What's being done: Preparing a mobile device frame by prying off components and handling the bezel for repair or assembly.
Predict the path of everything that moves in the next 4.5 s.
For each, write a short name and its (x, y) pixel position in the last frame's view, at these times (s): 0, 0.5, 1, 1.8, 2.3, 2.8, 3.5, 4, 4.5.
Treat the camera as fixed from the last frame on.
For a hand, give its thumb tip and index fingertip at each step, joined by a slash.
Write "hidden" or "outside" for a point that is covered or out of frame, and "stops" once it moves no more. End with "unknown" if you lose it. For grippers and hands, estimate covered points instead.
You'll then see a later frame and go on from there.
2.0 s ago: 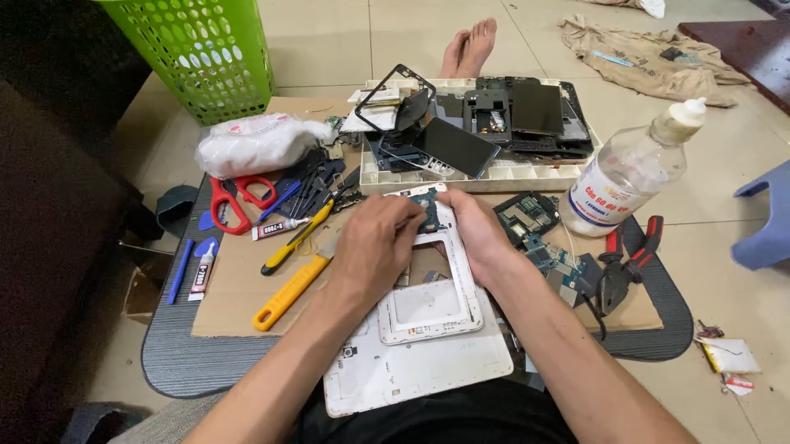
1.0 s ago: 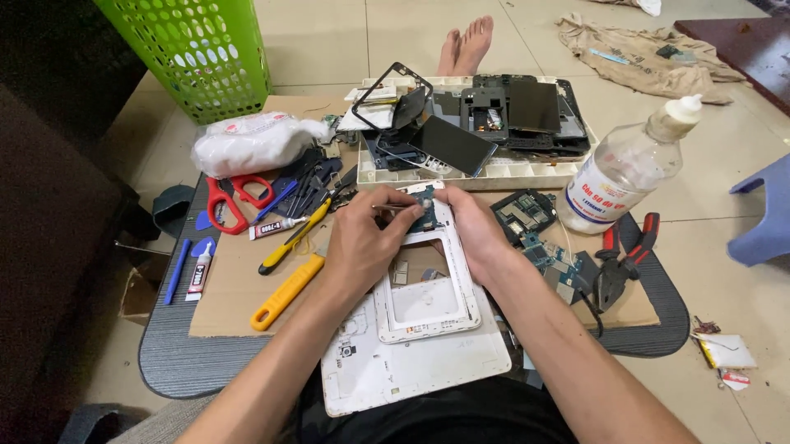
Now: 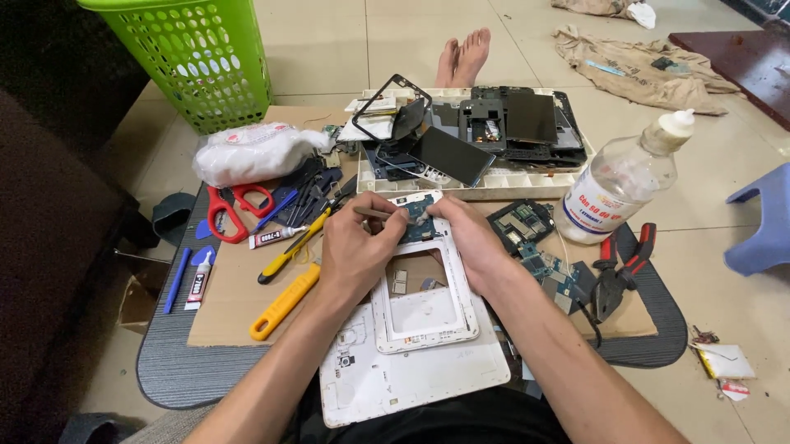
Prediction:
thin metal pry tool: (375, 213) (387, 216) (384, 214) (389, 215) (387, 214) (387, 213) (405, 227) (393, 216) (400, 220)
left hand: (403, 217)/(402, 216) (413, 219)/(411, 213) (408, 216)/(404, 211) (413, 218)/(409, 214) (414, 216)/(408, 211) (407, 212)/(402, 209) (419, 224)/(424, 224) (412, 214)/(412, 214) (424, 219)/(419, 216)

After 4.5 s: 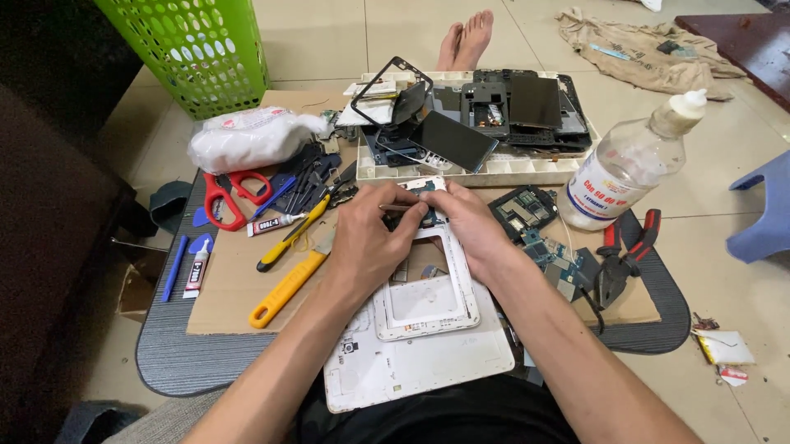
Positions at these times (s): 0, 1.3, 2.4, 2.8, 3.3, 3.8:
right hand: (426, 197)/(425, 185) (431, 187)/(446, 181) stops

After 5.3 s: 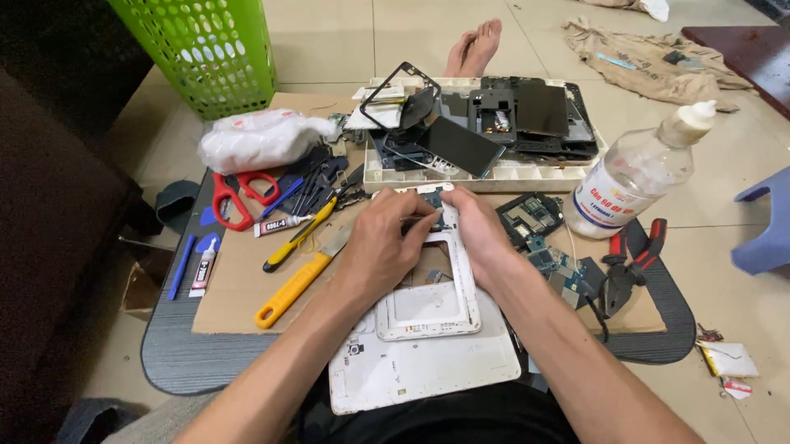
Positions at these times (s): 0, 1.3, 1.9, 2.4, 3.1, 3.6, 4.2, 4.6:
thin metal pry tool: (416, 217) (416, 218) (403, 213) (416, 222) (411, 216) (402, 208) (410, 222) (405, 217)
left hand: (431, 222)/(432, 220) (431, 223)/(430, 217) (420, 217)/(420, 216) (432, 225)/(429, 223) (428, 217)/(425, 214) (419, 209)/(418, 206) (425, 218)/(426, 217) (423, 213)/(423, 213)

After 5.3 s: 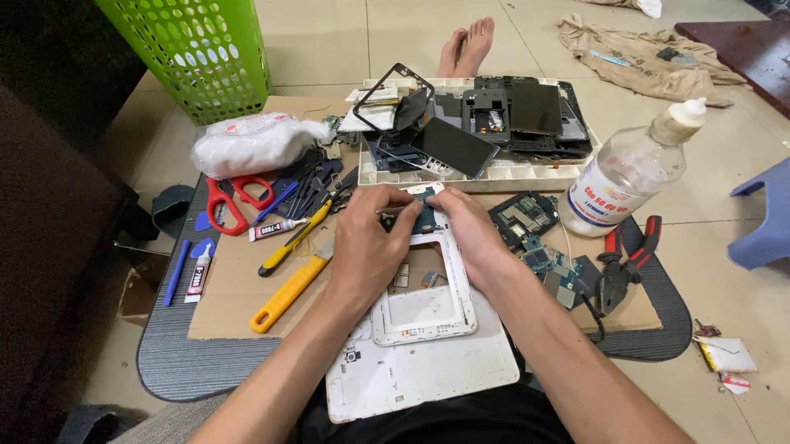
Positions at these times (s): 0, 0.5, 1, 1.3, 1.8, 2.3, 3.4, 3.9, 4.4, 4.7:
left hand: (417, 207)/(414, 204) (416, 214)/(415, 213) (415, 211)/(415, 211) (418, 215)/(418, 216) (414, 208)/(416, 209) (420, 216)/(422, 219) (411, 210)/(414, 211) stops

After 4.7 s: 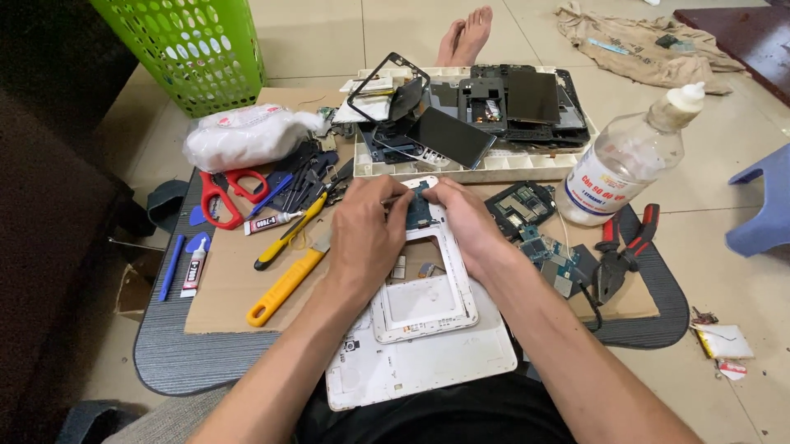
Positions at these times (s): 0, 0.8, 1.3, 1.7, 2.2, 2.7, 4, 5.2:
white tablet frame: (416, 258) (414, 258) (416, 259) (418, 259) (417, 258) (415, 252) (421, 243) (449, 254)
thin metal pry tool: (390, 201) (382, 196) (395, 201) (386, 196) (390, 193) (367, 187) (339, 172) (345, 177)
left hand: (405, 198)/(407, 199) (395, 196)/(397, 197) (409, 200)/(410, 200) (399, 194)/(400, 197) (408, 195)/(408, 193) (392, 183)/(389, 183) (365, 161)/(365, 160) (368, 184)/(364, 178)
right hand: (427, 194)/(423, 187) (430, 192)/(428, 181) (423, 194)/(423, 186) (418, 192)/(423, 181) (429, 194)/(427, 182) (434, 172)/(410, 171) (432, 177)/(442, 177) (418, 187)/(407, 194)

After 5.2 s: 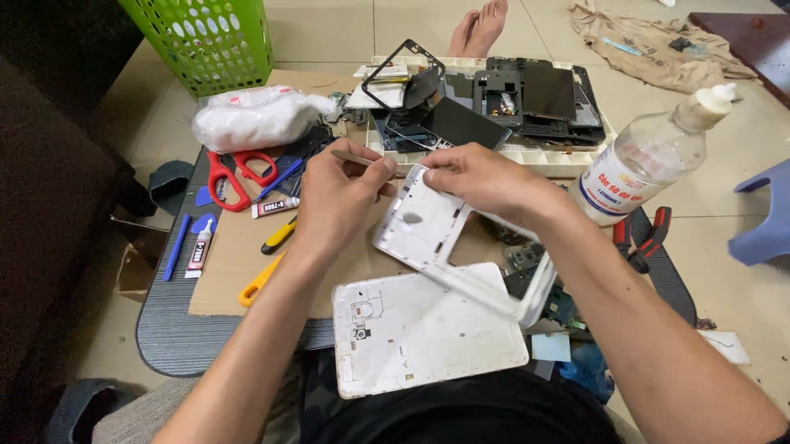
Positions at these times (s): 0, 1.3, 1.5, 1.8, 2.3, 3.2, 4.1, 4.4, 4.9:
white tablet frame: (464, 244) (481, 231) (482, 229) (481, 230) (476, 225) (476, 228) (474, 242) (466, 238) (472, 244)
thin metal pry tool: (362, 160) (386, 201) (390, 193) (387, 202) (385, 181) hidden (364, 225) (360, 203) (352, 199)
left hand: (385, 168)/(381, 162) (405, 211)/(398, 207) (404, 196)/(403, 195) (403, 204)/(399, 203) (398, 185)/(396, 183) (403, 227)/(401, 227) (384, 219)/(380, 221) (382, 202)/(378, 200) (353, 206)/(355, 198)
right hand: (436, 174)/(424, 181) (425, 188)/(421, 182) (424, 190)/(422, 184) (423, 191)/(421, 186) (418, 185)/(416, 183) (414, 211)/(409, 212) (412, 211)/(407, 208) (412, 200)/(408, 196) (417, 205)/(410, 199)

